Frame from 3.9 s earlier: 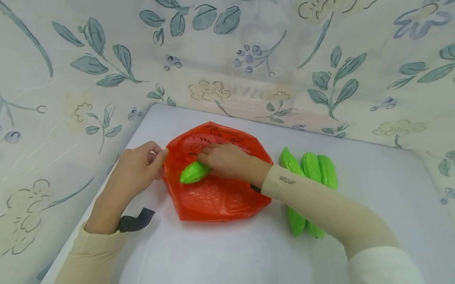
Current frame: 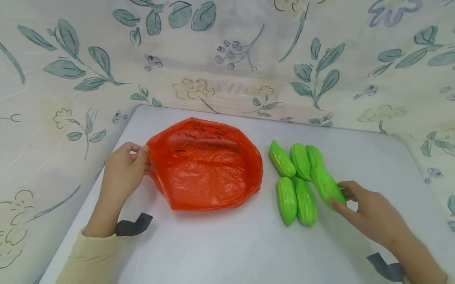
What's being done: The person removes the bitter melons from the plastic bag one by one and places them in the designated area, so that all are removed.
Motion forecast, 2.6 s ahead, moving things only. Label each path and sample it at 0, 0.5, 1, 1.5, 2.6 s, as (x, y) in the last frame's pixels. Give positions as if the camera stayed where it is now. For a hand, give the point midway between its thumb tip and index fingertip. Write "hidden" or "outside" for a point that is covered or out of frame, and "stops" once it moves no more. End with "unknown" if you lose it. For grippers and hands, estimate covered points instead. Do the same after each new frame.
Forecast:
green bitter melon: (328, 188) (331, 199) (328, 202) (326, 200) (324, 201)
right hand: (318, 194) (321, 206) (319, 208) (317, 206) (316, 201)

